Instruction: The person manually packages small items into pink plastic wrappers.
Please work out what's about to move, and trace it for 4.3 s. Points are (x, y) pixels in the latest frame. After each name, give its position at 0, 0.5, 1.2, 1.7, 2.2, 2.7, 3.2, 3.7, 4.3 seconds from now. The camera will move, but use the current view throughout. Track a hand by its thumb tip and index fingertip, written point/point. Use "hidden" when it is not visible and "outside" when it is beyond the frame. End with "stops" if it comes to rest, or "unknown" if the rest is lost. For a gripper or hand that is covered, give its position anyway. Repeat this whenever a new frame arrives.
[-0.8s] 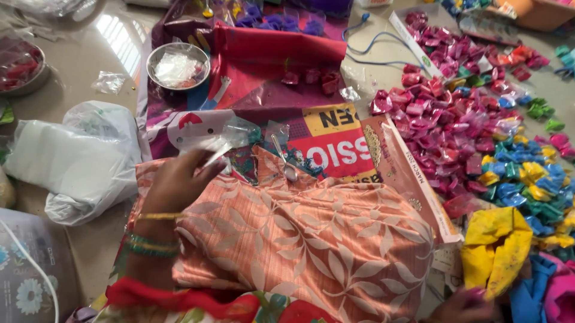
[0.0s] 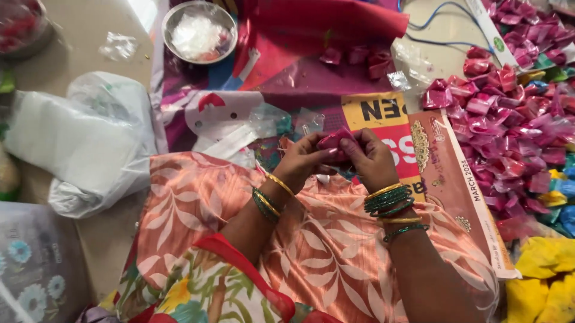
magenta plastic packet: (335, 144) (329, 149) (326, 151) (327, 158) (330, 155) (330, 163) (333, 164) stops
left hand: (330, 150)/(333, 139) (323, 145)/(323, 138) (324, 143)/(327, 142) (324, 144)/(326, 143) (321, 145)/(317, 140) (325, 153)/(325, 150) (326, 156)/(326, 153) (325, 157)/(325, 155) (327, 159)/(323, 158)
right hand: (346, 141)/(345, 142) (341, 152)/(344, 144) (336, 146)/(334, 145) (340, 149)/(339, 147) (344, 146)/(342, 148) (339, 152)/(339, 152) (337, 154)/(338, 155) stops

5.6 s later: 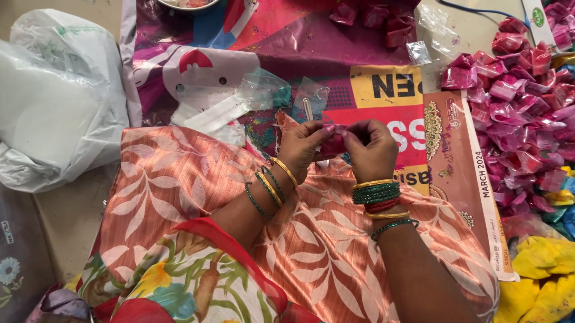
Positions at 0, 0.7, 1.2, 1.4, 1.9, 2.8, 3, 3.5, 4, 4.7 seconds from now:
magenta plastic packet: (333, 142) (333, 142) (331, 135) (331, 134) (334, 130) (326, 146) (326, 140) (327, 139) (329, 138) (319, 138)
left hand: (328, 128)/(331, 127) (330, 131)/(335, 128) (324, 125)/(330, 122) (326, 126)/(332, 122) (330, 128)/(331, 123) (320, 131)/(326, 131) (320, 121)/(326, 121) (326, 123)/(330, 123) (328, 124)/(329, 123) (308, 100)/(334, 114)
right hand: (345, 131)/(350, 130) (344, 133)/(348, 130) (343, 128)/(347, 123) (342, 128)/(346, 123) (341, 130)/(342, 120) (340, 142)/(334, 135) (346, 139)/(340, 131) (337, 132)/(337, 129) (335, 134)/(335, 132) (327, 127)/(324, 120)

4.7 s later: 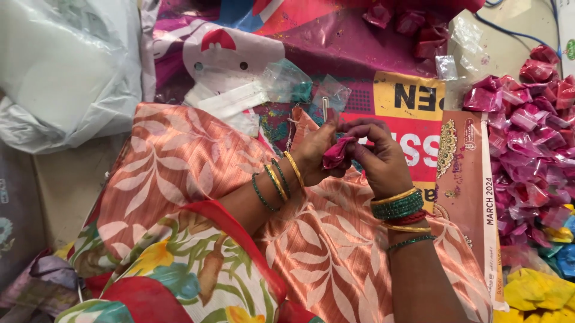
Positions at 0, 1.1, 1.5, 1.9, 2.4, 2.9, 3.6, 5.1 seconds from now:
magenta plastic packet: (338, 153) (347, 163) (336, 164) (335, 167) (333, 164) (342, 163) (342, 160) (345, 154)
left hand: (332, 113)/(355, 131) (346, 146)/(351, 151) (341, 145)/(342, 153) (340, 148)/(342, 157) (339, 146)/(341, 153) (342, 142)/(343, 148) (345, 139)/(346, 148) (343, 138)/(339, 125)
right hand: (350, 145)/(348, 137) (366, 167)/(369, 161) (349, 167)/(355, 161) (343, 165)/(349, 156) (344, 160)/(352, 153) (386, 142)/(391, 142) (352, 153)/(360, 149) (350, 160)/(354, 134)

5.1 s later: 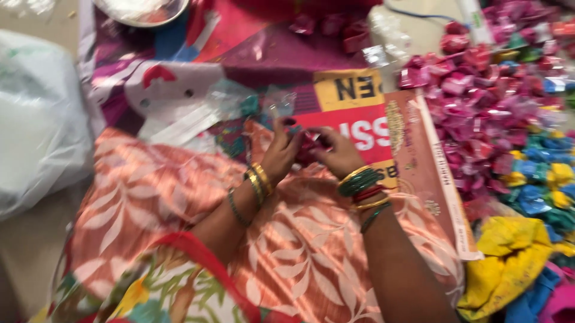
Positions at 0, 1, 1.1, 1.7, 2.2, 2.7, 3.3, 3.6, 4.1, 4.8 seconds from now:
magenta plastic packet: (308, 146) (316, 152) (315, 151) (428, 39) stops
red plastic packet: (356, 42) (356, 42) (356, 42) (356, 42) (363, 33) (356, 67) (319, 137) (318, 137) (318, 147) (315, 144)
left hand: (301, 133)/(295, 123) (307, 150)/(306, 139) (306, 147)/(306, 131) (303, 139)/(293, 129) (299, 136)/(293, 130) (302, 122)/(303, 125) (320, 150)/(319, 125) (322, 150)/(315, 129) (316, 139)/(319, 138) (312, 138)/(311, 138)
right hand: (313, 151)/(311, 127) (324, 151)/(327, 139) (324, 148)/(327, 141) (447, 39)/(448, 39) (358, 49)/(356, 28) (359, 65)/(360, 68) (332, 144)/(334, 136) (333, 141)/(331, 139) (329, 145)/(327, 141) (326, 142)/(324, 135)

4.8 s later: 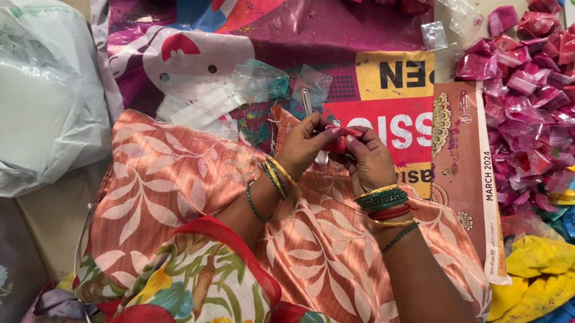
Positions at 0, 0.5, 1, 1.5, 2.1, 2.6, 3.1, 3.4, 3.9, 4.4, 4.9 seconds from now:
red plastic packet: (338, 140) (337, 142) (334, 150) (332, 153) (331, 154) (331, 154) (334, 143) (334, 133) (334, 125) (328, 124) (325, 125)
right hand: (350, 138)/(349, 129) (353, 128)/(351, 124) (346, 132)/(345, 126) (345, 135)/(343, 129) (342, 135)/(341, 131) (357, 131)/(357, 126) (354, 130)/(354, 120) (346, 130)/(348, 118) (346, 127)/(347, 120) (345, 124)/(344, 115) (342, 124)/(346, 112)

